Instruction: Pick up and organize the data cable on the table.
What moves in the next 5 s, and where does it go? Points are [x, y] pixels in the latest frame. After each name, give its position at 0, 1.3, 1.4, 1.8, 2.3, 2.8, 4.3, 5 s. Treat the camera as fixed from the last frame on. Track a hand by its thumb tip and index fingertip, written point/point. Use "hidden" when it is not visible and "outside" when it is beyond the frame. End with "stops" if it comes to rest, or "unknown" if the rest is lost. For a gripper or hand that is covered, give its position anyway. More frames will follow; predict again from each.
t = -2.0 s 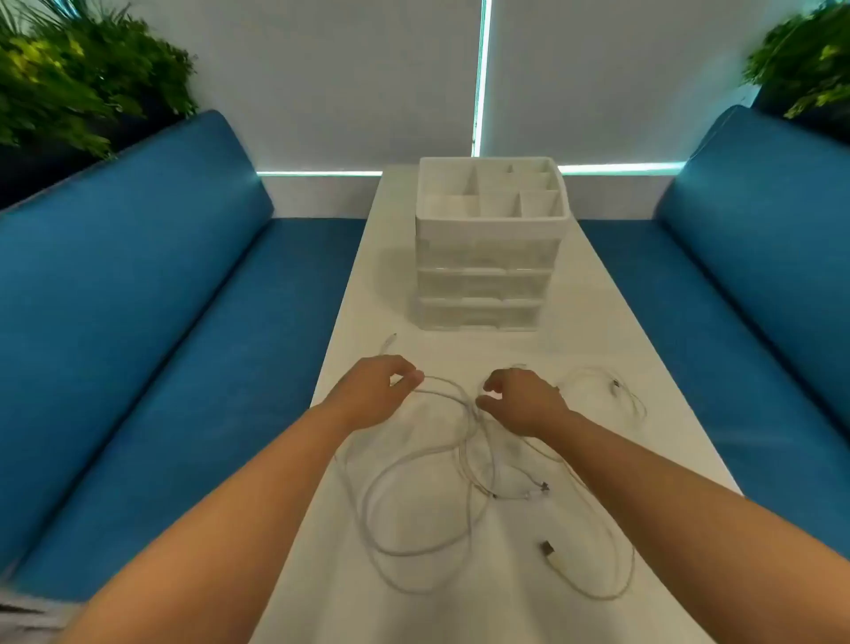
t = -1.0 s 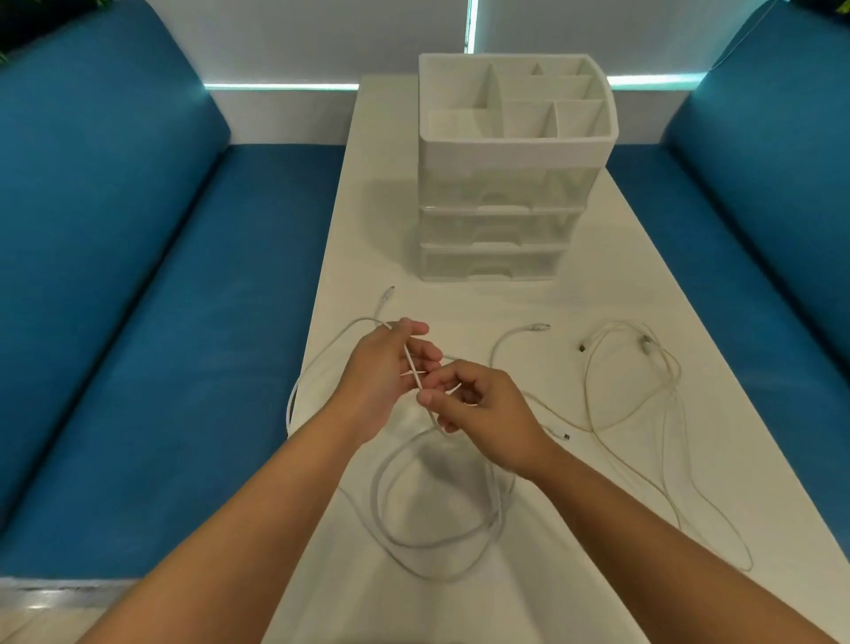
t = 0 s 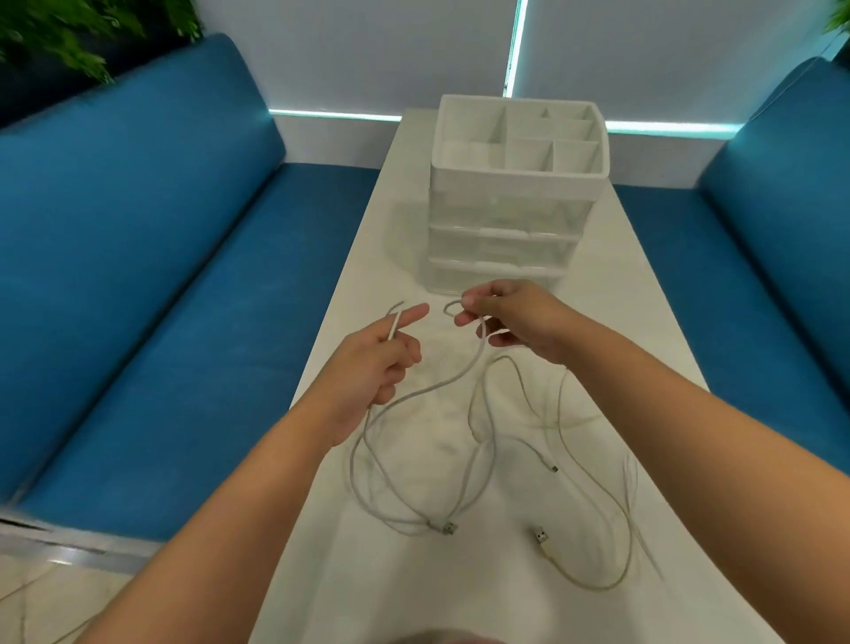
bunch of white data cables: [458, 432] [488, 463] [498, 466] [473, 450] [482, 438] [468, 432] [512, 463] [511, 446]
left hand: [404, 355]/[430, 313] [446, 343]/[464, 356] [444, 342]/[463, 351] [430, 358]/[442, 349] [440, 325]/[466, 342] [448, 328]/[474, 346] [541, 359]/[533, 380] [544, 382]/[550, 411]
right hand: [464, 302]/[460, 306] [513, 388]/[512, 378] [524, 429]/[525, 406] [541, 395]/[552, 394] [507, 276]/[490, 272] [490, 299]/[458, 299] [632, 411]/[644, 418] [610, 405]/[601, 412]

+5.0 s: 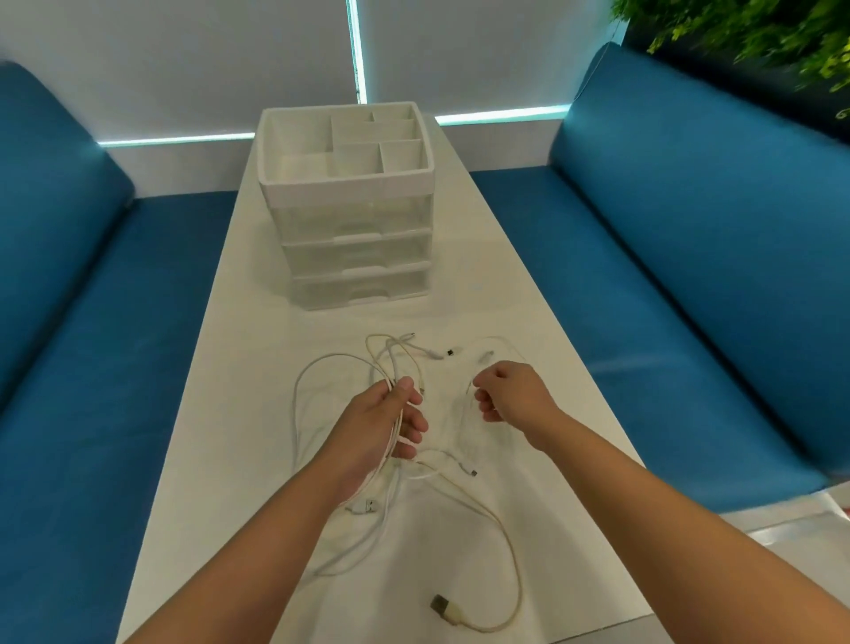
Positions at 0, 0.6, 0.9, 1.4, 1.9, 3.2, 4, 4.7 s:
bunch of white data cables: [396, 445] [400, 450] [405, 449] [408, 450] [411, 460] [423, 416] [443, 430] [428, 393]
left hand: [409, 376]/[421, 401] [411, 382]/[426, 402] [405, 374]/[428, 383] [426, 400]/[438, 422] [287, 331]/[331, 351] [263, 338]/[292, 331] [432, 401]/[438, 438] [331, 294]/[356, 322]
right hand: [480, 379]/[474, 388] [472, 413]/[490, 396] [408, 395]/[416, 367] [369, 369]/[390, 397] [367, 365]/[357, 394] [399, 338]/[392, 361] [365, 354]/[354, 375] [387, 284]/[365, 302]

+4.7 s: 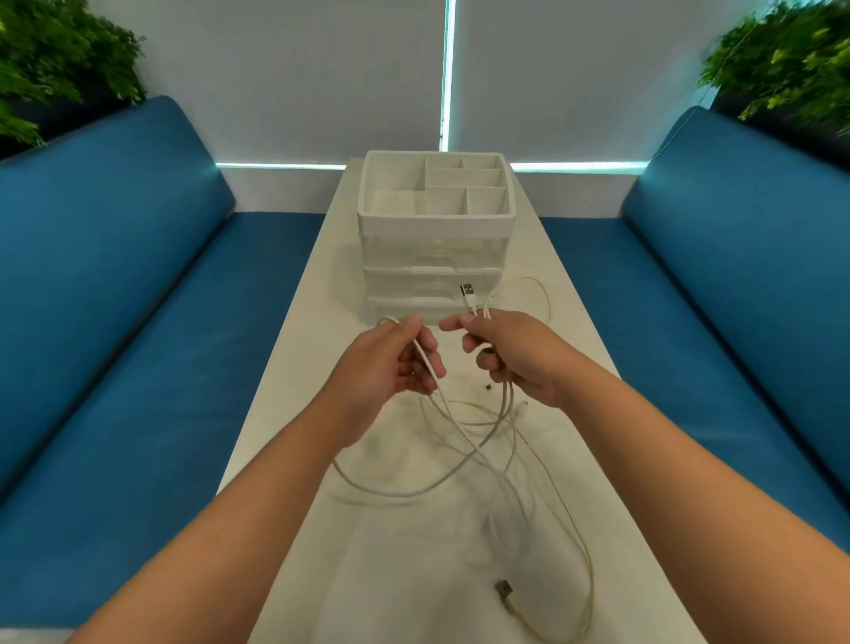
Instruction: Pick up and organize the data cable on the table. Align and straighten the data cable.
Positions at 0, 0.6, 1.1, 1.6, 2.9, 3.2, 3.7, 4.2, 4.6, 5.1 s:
bunch of white data cables: [491, 425] [508, 423] [513, 408] [496, 411] [525, 408] [531, 400] [531, 393] [544, 404] [536, 405] [476, 365]
left hand: [415, 319]/[434, 347] [416, 313]/[432, 325] [411, 386]/[403, 373] [424, 347]/[417, 355] [423, 381]/[403, 337] [445, 356]/[434, 355] [427, 341]/[438, 359] [443, 359]/[424, 327] [492, 353]/[486, 319] [440, 344]/[436, 372]
right hand: [464, 316]/[442, 330] [460, 319]/[443, 349] [479, 290]/[457, 317] [464, 291]/[460, 305] [479, 311]/[484, 334] [505, 309]/[513, 338] [510, 315]/[510, 348] [496, 322]/[489, 344] [466, 364]/[483, 353] [478, 344]/[479, 359]

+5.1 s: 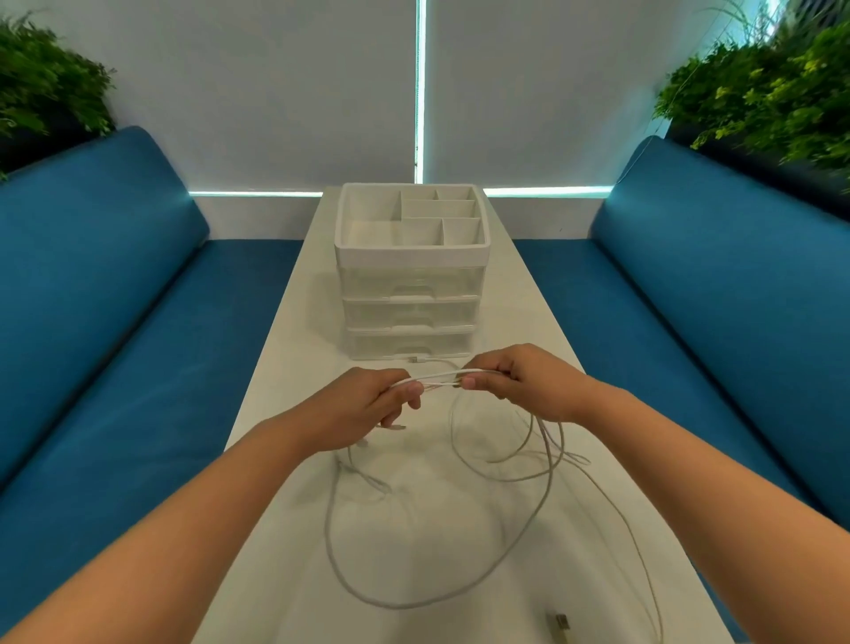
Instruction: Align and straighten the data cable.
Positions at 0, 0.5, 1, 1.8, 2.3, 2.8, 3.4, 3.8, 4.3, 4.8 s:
bunch of white data cables: [458, 398] [457, 380] [455, 373] [444, 380] [447, 375] [448, 361] [429, 363] [417, 369] [422, 372] [436, 373]
left hand: [421, 379]/[418, 406] [409, 369]/[410, 399] [427, 376]/[417, 417] [416, 375]/[404, 410] [421, 372]/[432, 398] [395, 367]/[401, 398] [394, 366]/[399, 393] [389, 362]/[402, 392] [400, 350]/[406, 388] [388, 371]/[383, 406]
right hand: [459, 377]/[460, 392] [491, 367]/[495, 379] [470, 354]/[467, 367] [460, 364]/[478, 372] [452, 355]/[466, 373] [488, 331]/[491, 344] [456, 329]/[461, 345] [424, 332]/[431, 351] [418, 342]/[423, 364] [478, 348]/[500, 357]

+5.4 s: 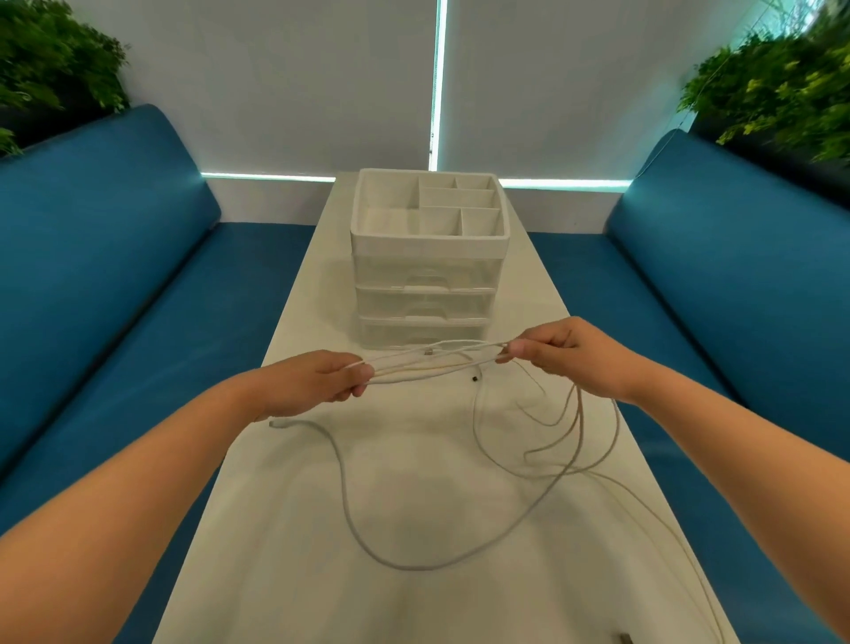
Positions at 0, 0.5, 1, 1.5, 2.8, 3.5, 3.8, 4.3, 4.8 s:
bunch of white data cables: [452, 367] [448, 368] [435, 386] [434, 381] [458, 359] [461, 367] [460, 362] [433, 365] [412, 359]
left hand: [375, 364]/[359, 396] [368, 354]/[360, 387] [424, 369]/[414, 400] [396, 374]/[385, 405] [394, 354]/[386, 386] [382, 367]/[383, 397] [375, 355]/[383, 387] [419, 354]/[423, 382] [378, 363]/[387, 381]
right hand: [514, 336]/[499, 359] [513, 366]/[520, 384] [413, 363]/[425, 390] [452, 367]/[485, 380] [506, 317]/[503, 332] [506, 337]/[507, 355] [525, 323]/[524, 341] [431, 356]/[409, 336] [426, 365]/[420, 368]

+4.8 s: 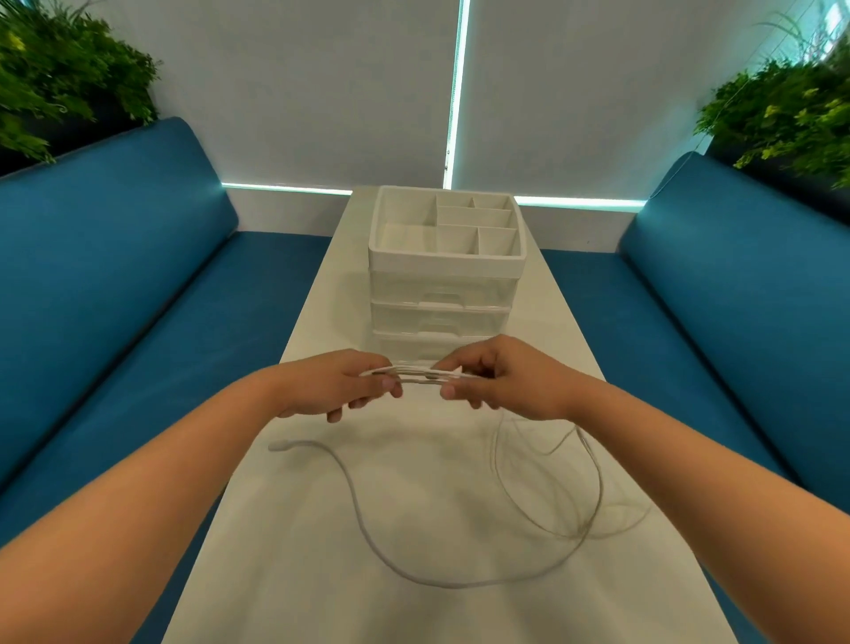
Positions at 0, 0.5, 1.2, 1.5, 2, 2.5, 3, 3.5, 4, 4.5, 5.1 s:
bunch of white data cables: [428, 378] [446, 383] [448, 384] [452, 372] [443, 366] [469, 360] [496, 351] [481, 345] [442, 400] [429, 393] [461, 420]
left hand: [393, 381]/[401, 400] [386, 389]/[388, 408] [372, 370]/[368, 397] [437, 357]/[438, 381] [371, 361]/[387, 381] [484, 387]/[493, 335] [485, 302]/[441, 356] [407, 305]/[398, 348] [362, 390]/[345, 425] [348, 370]/[344, 424] [377, 408]/[376, 442]
right hand: [442, 386]/[435, 388] [488, 402]/[489, 404] [511, 399]/[513, 406] [433, 397]/[427, 362] [488, 355]/[493, 371] [450, 357]/[451, 360] [508, 360]/[544, 375] [503, 349]/[532, 363] [463, 384]/[470, 400] [451, 351]/[461, 370] [398, 532]/[399, 475]

